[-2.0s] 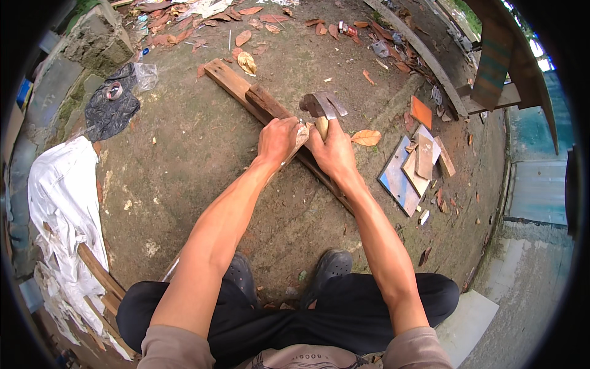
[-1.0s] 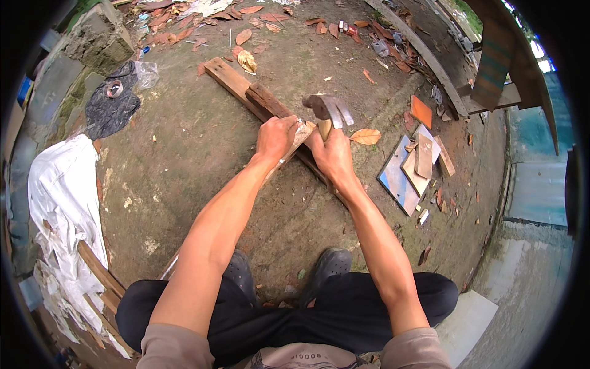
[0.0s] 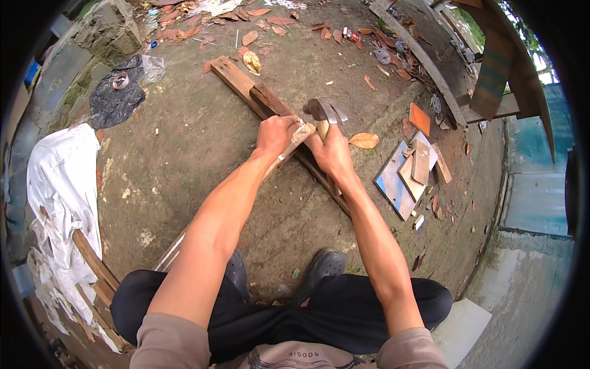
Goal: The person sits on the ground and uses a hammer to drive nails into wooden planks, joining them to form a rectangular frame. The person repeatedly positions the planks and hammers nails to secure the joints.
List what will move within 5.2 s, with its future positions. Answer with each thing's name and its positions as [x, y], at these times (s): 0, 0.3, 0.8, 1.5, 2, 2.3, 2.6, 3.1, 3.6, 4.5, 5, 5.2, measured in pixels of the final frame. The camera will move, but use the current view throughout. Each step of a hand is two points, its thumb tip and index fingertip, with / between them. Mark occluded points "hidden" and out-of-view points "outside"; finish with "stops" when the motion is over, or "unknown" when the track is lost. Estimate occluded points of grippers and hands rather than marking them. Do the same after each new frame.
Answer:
claw hammer with wooden handle: [324, 123] [322, 120] [319, 120] [354, 159] [344, 169] [343, 170] [345, 165] [336, 114] [341, 105] [346, 106] [339, 121] [321, 117]
left hand: [298, 125]/[296, 119] [297, 122]/[293, 116] [295, 123]/[291, 116] [297, 146]/[277, 123] [294, 147]/[276, 123] [294, 147]/[276, 122] [296, 151]/[276, 122] [284, 160]/[267, 141] stops
right hand: [315, 135]/[325, 123] [313, 133]/[322, 123] [312, 132]/[320, 123] [336, 171]/[353, 163] [332, 181]/[349, 173] [331, 182]/[349, 175] [334, 172]/[348, 170] [315, 113]/[324, 107] [318, 103]/[321, 101] [324, 105]/[326, 109] [318, 122]/[321, 120] [317, 125]/[321, 124]

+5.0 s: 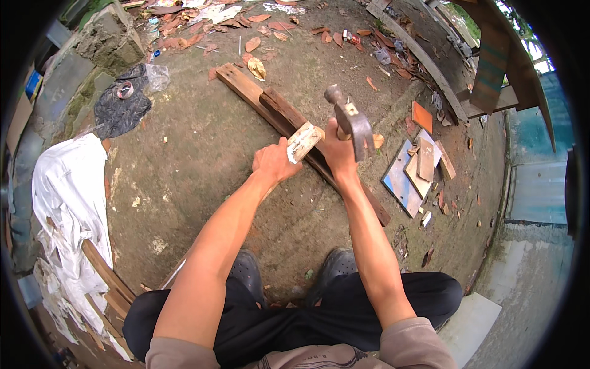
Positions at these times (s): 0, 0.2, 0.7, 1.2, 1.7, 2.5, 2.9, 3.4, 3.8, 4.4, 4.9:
claw hammer with wooden handle: [348, 126] [331, 122] [347, 114] [348, 131] [336, 120] [323, 125] [337, 131] [326, 129] [345, 148] [359, 180] [357, 181]
wooden frame with white-streaked crosspiece: [301, 143] [298, 144] [298, 144] [307, 143] [301, 141] [306, 145] [305, 144] [306, 145] [318, 155] [291, 193] [291, 193]
left hand: [297, 166]/[282, 146] [296, 166]/[280, 148] [294, 166]/[279, 149] [297, 165]/[282, 148] [295, 166]/[279, 148] [298, 166]/[282, 148] [297, 166]/[280, 148] [297, 163]/[280, 146] [303, 159]/[294, 132] [313, 210]/[310, 204] [309, 209]/[311, 204]
right hand: [328, 127]/[331, 126] [327, 131]/[331, 130] [334, 126]/[336, 127] [331, 133]/[333, 131] [329, 134]/[330, 129] [325, 140]/[331, 138] [325, 140]/[328, 131] [326, 144]/[326, 138] [343, 159]/[347, 154] [358, 185]/[364, 181] [356, 188]/[362, 182]

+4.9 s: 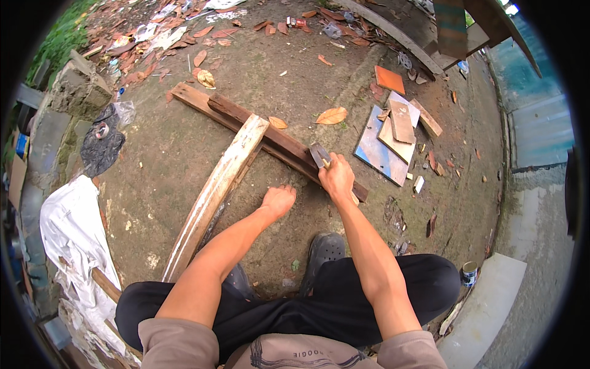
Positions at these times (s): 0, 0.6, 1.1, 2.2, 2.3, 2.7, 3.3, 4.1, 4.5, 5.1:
claw hammer with wooden handle: [324, 161] [326, 161] [331, 156] [331, 158] [330, 158] [329, 159] [329, 160] [315, 145] [286, 115] [284, 115]
left hand: [286, 200]/[287, 195] [284, 201]/[285, 192] [263, 183]/[265, 173] [261, 120]/[258, 111] [262, 120]/[259, 111] [263, 119]/[262, 112] [263, 120]/[265, 112] [264, 122]/[262, 118] stops
right hand: [325, 168]/[330, 160] [325, 168]/[330, 159] [323, 158]/[333, 156] [322, 160]/[333, 158] [323, 161]/[333, 158] [324, 164]/[332, 159] [326, 168]/[331, 161] [304, 147]/[315, 146] [273, 121]/[285, 118] [273, 125]/[285, 118]

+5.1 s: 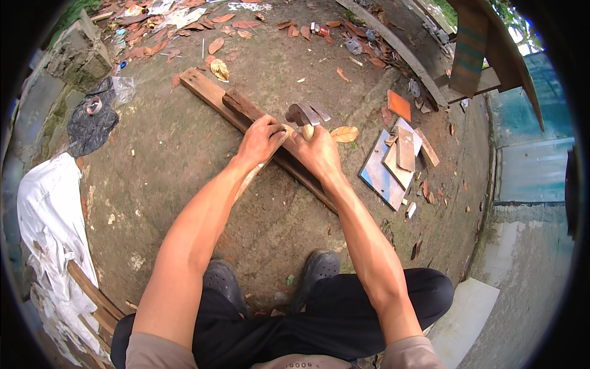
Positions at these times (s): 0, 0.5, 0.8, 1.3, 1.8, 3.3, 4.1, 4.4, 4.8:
claw hammer with wooden handle: [307, 127] [306, 129] [306, 129] [312, 129] [316, 133] [331, 112] [306, 129] [322, 133] [338, 120]
wooden frame with white-streaked crosspiece: [250, 177] [250, 177] [250, 177] [250, 177] [250, 177] [266, 141] stops
left hand: [283, 133]/[282, 127] [282, 133]/[281, 128] [282, 134]/[281, 129] [282, 132]/[281, 125] [284, 133]/[282, 128] [270, 164]/[246, 151] stops
right hand: [294, 136]/[306, 131] [297, 141]/[307, 134] [296, 138]/[305, 131] [300, 139]/[312, 133] [303, 142]/[315, 138] [317, 123]/[320, 118] [304, 139]/[308, 129] [307, 136]/[310, 128] [312, 128]/[315, 123]

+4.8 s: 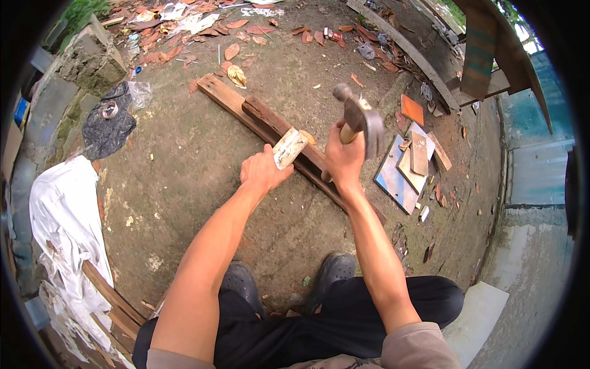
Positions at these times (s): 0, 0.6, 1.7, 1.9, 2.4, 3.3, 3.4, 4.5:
claw hammer with wooden handle: [352, 127] [313, 141] [355, 190] [350, 189] [343, 204] [337, 193] [333, 188] [213, 240]
wooden frame with white-streaked crosspiece: [288, 149] [282, 149] [254, 201] [253, 200] [239, 218] [213, 238] [210, 243] [186, 283]
left hand: [288, 170]/[265, 157] [285, 169]/[262, 157] [288, 173]/[269, 153] [288, 167]/[268, 151] [282, 176]/[265, 158] [281, 178]/[257, 151] [280, 180]/[255, 151] [240, 309]/[214, 306]
right hand: [328, 136]/[329, 130] [309, 154]/[315, 144] [343, 194]/[354, 189] [341, 195]/[353, 191] [350, 204]/[352, 197] [338, 198]/[340, 185] [335, 194]/[338, 181] [227, 266]/[219, 247]

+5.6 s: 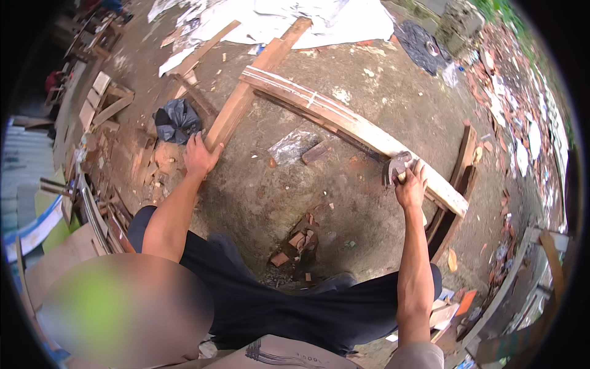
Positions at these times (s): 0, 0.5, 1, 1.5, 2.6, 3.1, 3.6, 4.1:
claw hammer with wooden handle: [401, 173] [346, 235] [332, 244] stops
wooden frame with white-streaked crosspiece: [341, 115] [364, 128] [377, 134] [369, 131] [365, 130] [368, 130] stops
left hand: [221, 145]/[199, 132] [238, 127]/[223, 115] [235, 126]/[223, 113] [226, 128]/[218, 113] stops
right hand: [393, 180]/[404, 170] [337, 239]/[350, 239] [388, 256]/[406, 260] [398, 282]/[419, 283] stops

